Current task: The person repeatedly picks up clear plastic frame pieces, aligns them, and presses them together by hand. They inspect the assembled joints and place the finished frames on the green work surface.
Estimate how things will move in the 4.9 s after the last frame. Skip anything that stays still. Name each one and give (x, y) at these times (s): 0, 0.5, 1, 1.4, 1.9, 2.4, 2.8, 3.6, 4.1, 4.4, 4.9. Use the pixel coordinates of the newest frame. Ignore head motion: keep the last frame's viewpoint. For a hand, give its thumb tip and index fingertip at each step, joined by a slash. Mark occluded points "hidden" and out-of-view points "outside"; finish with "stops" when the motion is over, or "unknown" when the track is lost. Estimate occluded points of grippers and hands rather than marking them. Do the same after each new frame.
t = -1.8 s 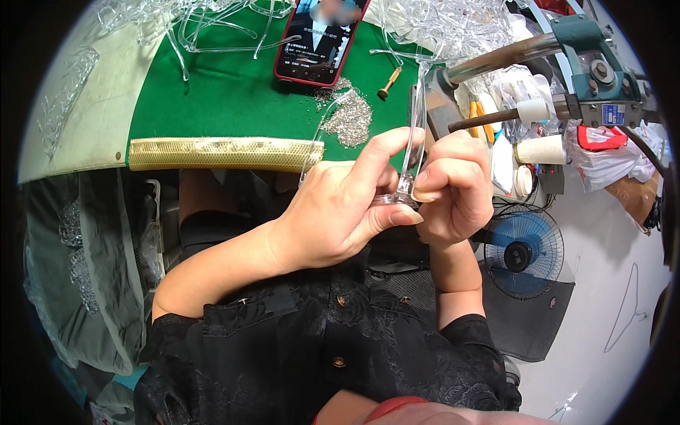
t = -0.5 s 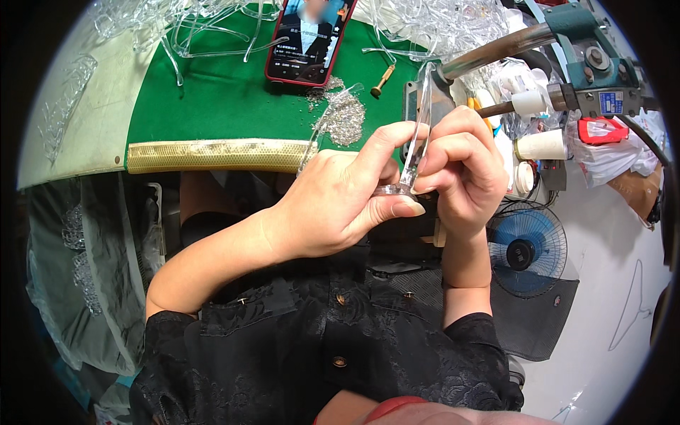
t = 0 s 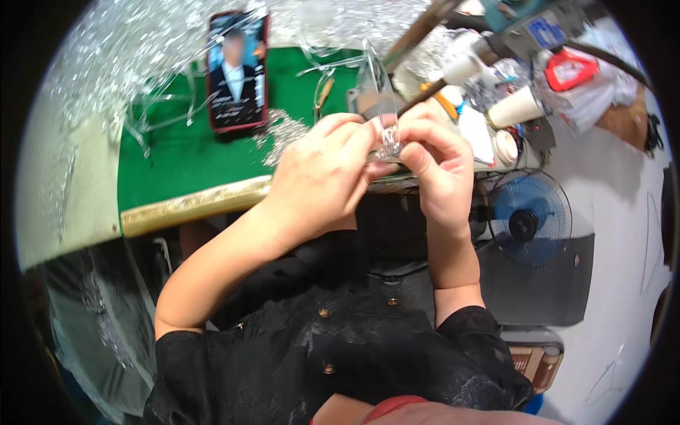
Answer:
clear plastic eyeglass frame: (380, 149) (447, 94) (458, 94) (408, 99) (60, 253) hidden hidden hidden hidden hidden hidden
clear plastic eyeglass frame: hidden hidden hidden hidden hidden hidden (64, 96) (239, 244) (208, 236) (229, 225) (215, 214)
press lever with red knob: (610, 60) (610, 60) (620, 126) (604, 54) stops
left hand: (386, 170)/(376, 126) (446, 115)/(426, 112) (451, 109)/(432, 111) (404, 128)/(397, 120) (55, 255)/(61, 241) (52, 120)/(55, 118) (53, 92)/(55, 93) (238, 242)/(233, 229) (214, 227)/(215, 217) (222, 220)/(219, 209) (214, 206)/(215, 195)
right hand: (394, 151)/(387, 138) (469, 82)/(470, 82) (635, 140)/(628, 117) (598, 93)/(606, 76) (419, 128)/(423, 120) (390, 143)/(391, 143) (371, 151)/(371, 149) (386, 178)/(266, 182) (325, 173)/(324, 167) (326, 173)/(323, 163) (315, 191)/(309, 172)

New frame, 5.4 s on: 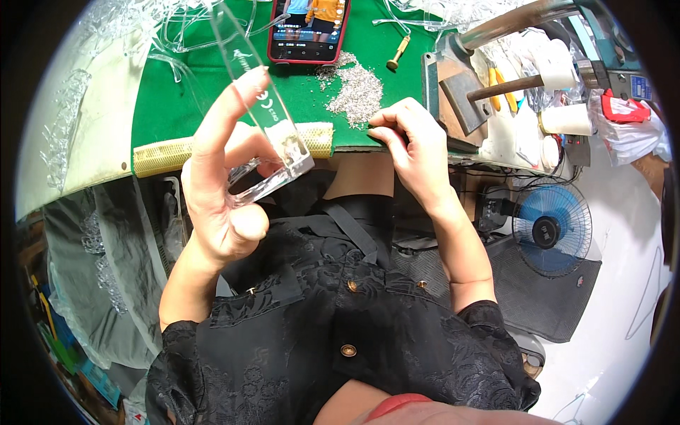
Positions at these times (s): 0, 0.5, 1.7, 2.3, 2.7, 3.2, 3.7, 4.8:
clear plastic eyeglass frame: (268, 172) (265, 171) (396, 185) (396, 188) (397, 183) (447, 146) (530, 96) (527, 89)
left hand: (267, 233)/(235, 82) (244, 220)/(232, 78) (416, 212)/(433, 112) (414, 206)/(433, 109) (417, 210)/(431, 112) (456, 157)/(470, 70) (512, 106)/(521, 101) (509, 96)/(519, 83)
right hand: (376, 130)/(380, 122) (368, 129)/(373, 120) (432, 191)/(449, 162) (431, 176)/(448, 161) (432, 184)/(452, 166) (492, 163)/(473, 117) (562, 96)/(547, 98) unknown

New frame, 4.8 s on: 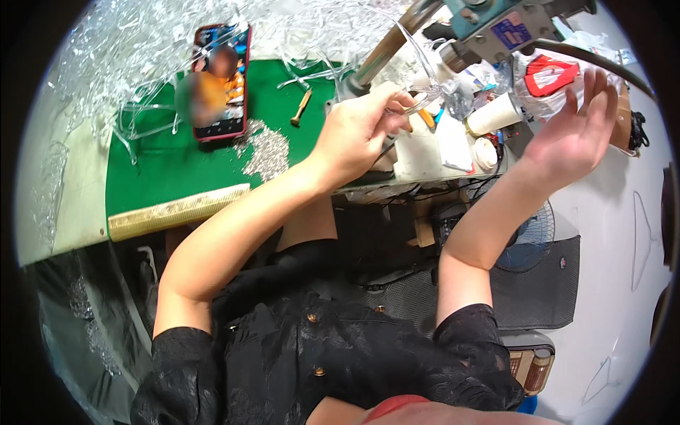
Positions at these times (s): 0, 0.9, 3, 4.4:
clear plastic eyeglass frame: (412, 106) (136, 239) (287, 228) (291, 225)
left hand: (395, 119)/(403, 104) (111, 234)/(131, 182) (318, 252)/(292, 160) (325, 245)/(301, 159)
right hand: (598, 104)/(599, 82) (309, 177)/(305, 170) (298, 210)/(316, 197) (298, 209)/(314, 190)

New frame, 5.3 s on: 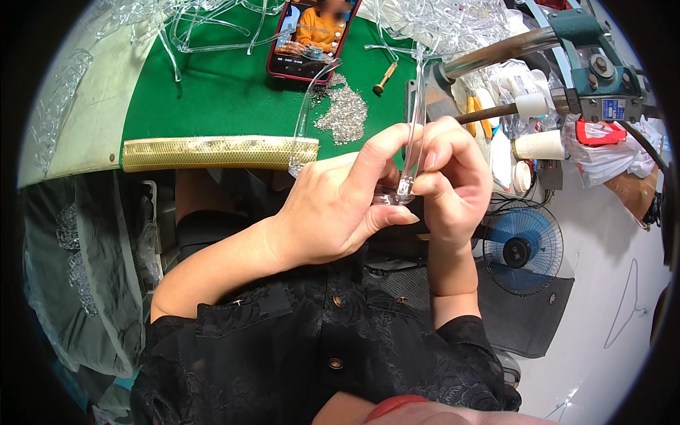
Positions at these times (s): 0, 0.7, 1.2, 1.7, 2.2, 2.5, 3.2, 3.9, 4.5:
clear plastic eyeglass frame: (380, 195) (479, 140) (502, 118) (511, 118) (118, 182) (41, 189) hidden hidden hidden
stack of clear eyeglass frames: (57, 104) (57, 104) (57, 104) (57, 104) (57, 104) (57, 104) (60, 120) (86, 192) (103, 178)
press lever with red knob: (646, 146) (646, 146) (646, 146) (624, 203) hidden hidden hidden hidden hidden
left hand: (414, 226)/(396, 123) (450, 150)/(448, 136) (498, 129)/(483, 124) (506, 130)/(494, 126) (109, 196)/(139, 170) (32, 193)/(42, 175) (59, 124)/(69, 82) (90, 206)/(93, 195) (115, 189)/(116, 182)
right hand: (411, 179)/(427, 165) (510, 141)/(497, 131) (534, 110)/(534, 110) (635, 211)/(632, 197) (465, 161)/(483, 150) (455, 143)/(462, 135) (276, 175)/(272, 174) (192, 146)/(216, 115) (199, 145)/(217, 117)

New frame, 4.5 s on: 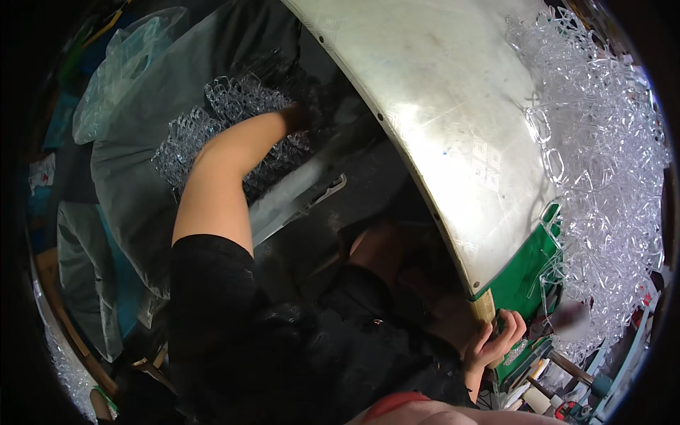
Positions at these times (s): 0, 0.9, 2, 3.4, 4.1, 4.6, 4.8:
clear plastic eyeglass frame: hidden hidden (566, 179) (508, 375) (509, 380) (505, 382) (503, 380)
left hand: (305, 128)/(310, 122) (306, 120)/(310, 114) (571, 177)/(567, 157) outside/(541, 390) (498, 376)/(521, 384) (506, 372)/(519, 377) (503, 367)/(518, 374)
right hand: (489, 319)/(504, 313) (477, 322)/(497, 314) (446, 380)/(449, 379) (472, 349)/(512, 334) (487, 372)/(505, 365) (502, 368)/(507, 368) (502, 366)/(505, 367)

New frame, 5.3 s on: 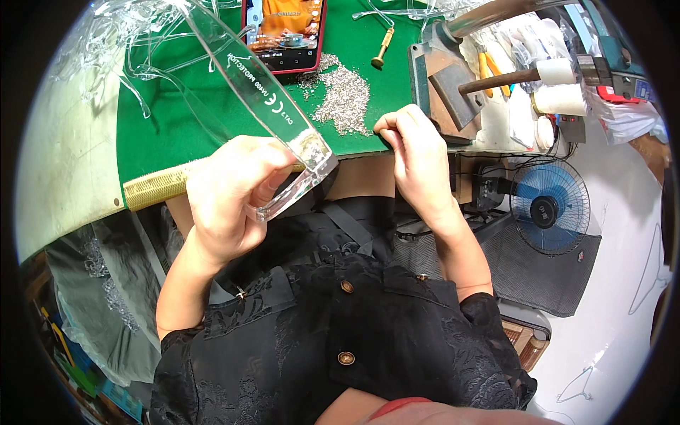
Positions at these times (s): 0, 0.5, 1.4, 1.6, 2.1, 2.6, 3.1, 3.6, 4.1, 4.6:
clear plastic eyeglass frame: (297, 181) (313, 203) (422, 178) (423, 175) (422, 178) (421, 169) stops
left hand: (284, 171)/(282, 156) (304, 180)/(305, 171) (391, 182)/(421, 176) (392, 181)/(419, 173) (393, 179)/(418, 170) (392, 175)/(412, 162) (403, 181)/(419, 172) (389, 172)/(412, 161) (383, 168)/(411, 158) (398, 178)/(419, 168)
right hand: (387, 132)/(387, 129) (379, 135)/(387, 133) (468, 173)/(485, 157) (470, 167)/(487, 152) (471, 156)/(484, 146) (466, 148)/(484, 141) (475, 150)/(480, 145) (469, 149)/(475, 144) (468, 144)/(474, 141) (473, 153)/(476, 146)

